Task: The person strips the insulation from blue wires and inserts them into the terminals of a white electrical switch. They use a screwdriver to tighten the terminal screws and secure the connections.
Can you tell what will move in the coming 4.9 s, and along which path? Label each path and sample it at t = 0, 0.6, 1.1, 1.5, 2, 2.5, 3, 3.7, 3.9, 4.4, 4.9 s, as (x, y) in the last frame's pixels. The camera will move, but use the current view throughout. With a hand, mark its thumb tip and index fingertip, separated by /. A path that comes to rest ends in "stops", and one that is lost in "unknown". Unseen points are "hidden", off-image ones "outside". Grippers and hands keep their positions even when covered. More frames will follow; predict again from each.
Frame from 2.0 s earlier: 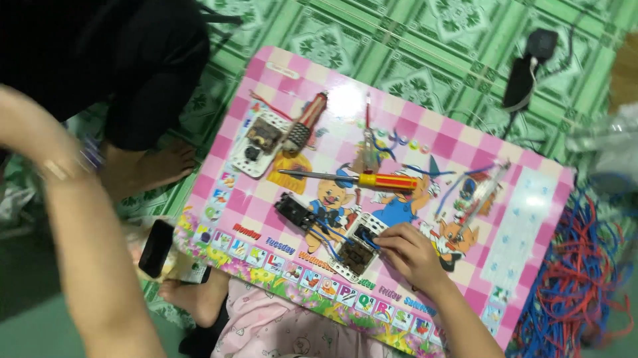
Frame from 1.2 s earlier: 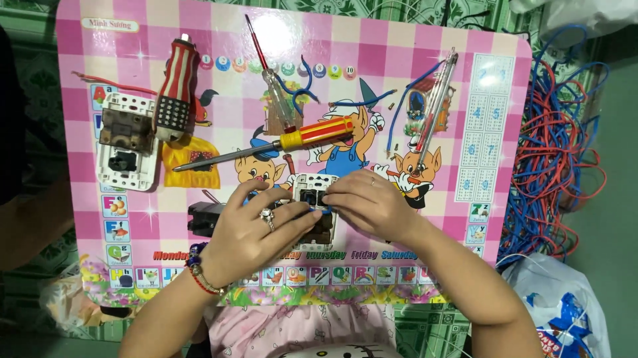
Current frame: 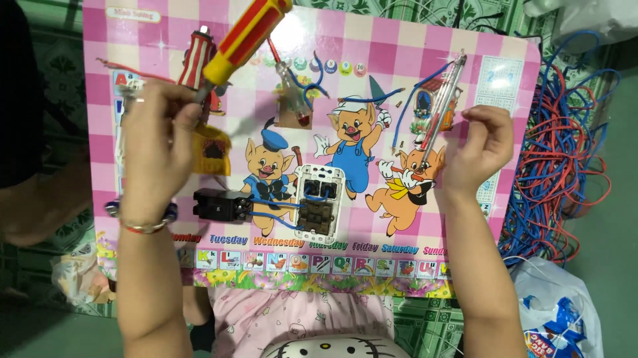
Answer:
yellow and red screwdriver: (214, 74) (244, 112) (227, 122) (211, 133) stops
short bent blue wire: (314, 87) (314, 87) (314, 87) (314, 87) (314, 87) (311, 88) (315, 133) (322, 196) (322, 196) (324, 191) (329, 190)
left hand: (198, 106)/(199, 101) (223, 137)/(223, 126) (234, 148)/(223, 131) (301, 189)/(301, 165) (299, 197)/(301, 189) (287, 179)/(290, 159) (283, 176)/(286, 158) (293, 182)/(294, 167) (296, 183)/(295, 168) (293, 198)/(314, 175) (307, 206)/(320, 167)
right hand: (474, 120)/(468, 117) (439, 111)/(446, 99) (451, 109)/(451, 100) (485, 81)/(487, 72) (370, 153)/(365, 146) (321, 86)/(315, 80) (367, 177)/(363, 167) (340, 208)/(337, 204) (339, 205)/(337, 202) (341, 196)/(335, 192) (344, 194)/(345, 188)

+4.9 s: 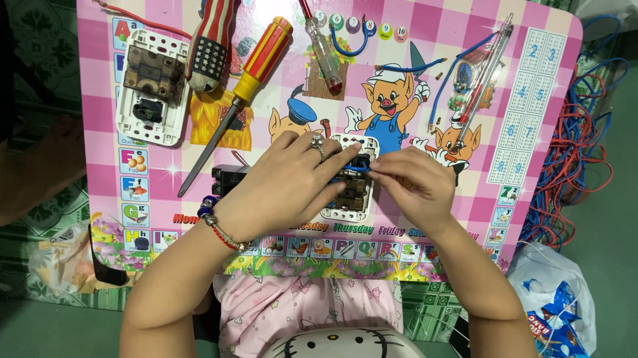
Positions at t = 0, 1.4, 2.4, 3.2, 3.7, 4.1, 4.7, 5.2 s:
white electrical switch plate: (350, 178) (349, 174) (347, 169) (348, 167) (346, 166) (344, 167) (347, 171) (353, 170)
short bent blue wire: (358, 169) (353, 165) (351, 157) (356, 155) (354, 157) (353, 154) (350, 157) (346, 151)
left hand: (339, 186)/(354, 143) (340, 174)/(348, 162) (351, 156)/(346, 163) (349, 161)/(348, 160) (350, 162)/(353, 162) (355, 167)/(349, 165) (351, 161)/(350, 164) (345, 160)/(345, 161)
right hand: (372, 174)/(375, 167) (372, 174)/(373, 170) (373, 156)/(374, 153) (368, 163)/(360, 139) (363, 159)/(363, 155) (363, 160)/(360, 136) (364, 167)/(377, 141) (390, 166)/(411, 137)

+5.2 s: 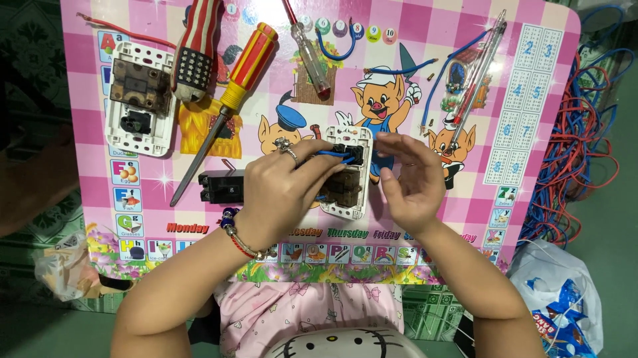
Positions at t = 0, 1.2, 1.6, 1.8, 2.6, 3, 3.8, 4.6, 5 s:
white electrical switch plate: (346, 172) (352, 189) (352, 188) (352, 187) (378, 185) (372, 185) (349, 213) (347, 204) (346, 196)
black circuit breaker: (223, 187) (223, 187) (223, 187) (223, 187) (263, 178) (269, 120) (264, 110) (343, 72) (359, 62)
short bent blue wire: (334, 154) (349, 166) (353, 171) (352, 173) (360, 190) (340, 192) (323, 215) (333, 184) (336, 167)
left hand: (334, 163)/(335, 164) (341, 172)/(344, 172) (346, 177)/(349, 176) (349, 182)/(353, 179) (385, 231)/(360, 181) (361, 214)/(354, 159) (313, 231)/(353, 180) (351, 212)/(364, 158) (350, 217)/(361, 141)
right hand: (381, 167)/(402, 138) (370, 188)/(358, 176) (376, 170)/(369, 129) (376, 166)/(366, 130) (408, 190)/(426, 182) (392, 220)/(409, 223) (481, 133)/(487, 127) (370, 233)/(372, 192) (401, 169)/(377, 158)

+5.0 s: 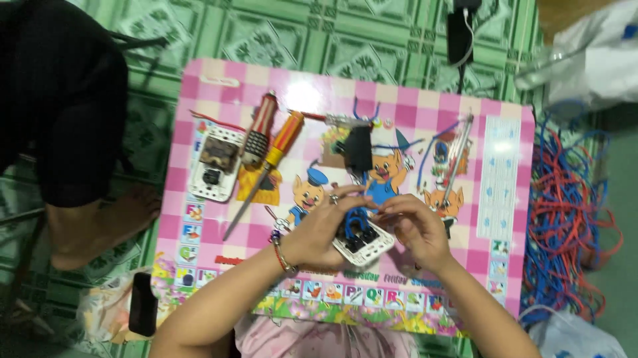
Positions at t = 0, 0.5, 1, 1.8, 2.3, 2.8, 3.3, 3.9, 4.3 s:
white electrical switch plate: (361, 239) (355, 230) (355, 239) (355, 234) (351, 241) stops
short bent blue wire: (353, 216) (346, 210) (346, 218) (349, 213) (346, 219) (344, 221) stops
left hand: (365, 257)/(370, 197) (363, 248)/(365, 186) (361, 248)/(360, 198) (367, 241)/(364, 198) (362, 251)/(362, 208) (359, 251)/(358, 208) (358, 252)/(356, 205) (361, 249)/(356, 205) (360, 256)/(350, 206)
right hand: (402, 219)/(385, 212) (431, 166)/(425, 158) (422, 159)/(422, 152) (382, 224)/(376, 221) (377, 235)/(373, 238) (366, 242)/(365, 241) (366, 236)/(363, 241) (365, 234)/(360, 236) (428, 189)/(435, 180)

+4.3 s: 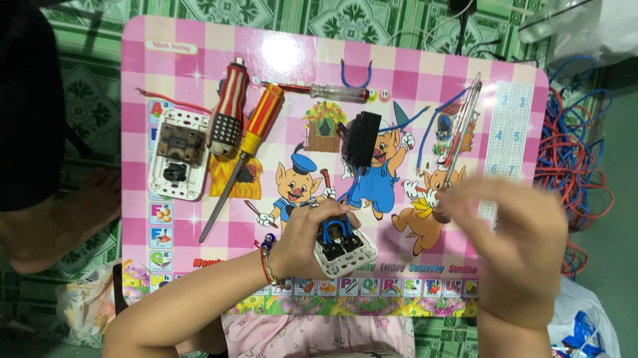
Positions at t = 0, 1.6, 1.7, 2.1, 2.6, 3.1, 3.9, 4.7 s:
clear and red tester screwdriver: (320, 92) (320, 92) (320, 92) (325, 91) (332, 87) (397, 290) (402, 273) (395, 278)

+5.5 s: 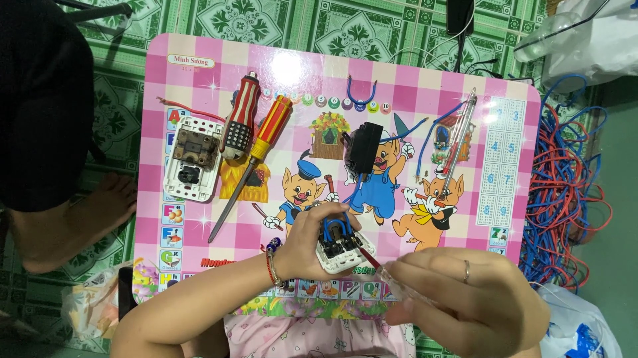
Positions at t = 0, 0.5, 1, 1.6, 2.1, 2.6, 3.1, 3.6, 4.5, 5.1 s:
right hand: (388, 306)/(413, 303) (405, 320)/(410, 301) (410, 316)/(384, 278) (427, 334)/(421, 307) (421, 310)/(429, 306) (394, 314)/(387, 271) (379, 299)/(406, 290) (374, 278)/(405, 279) (368, 275)/(412, 278) (350, 276)/(354, 263)

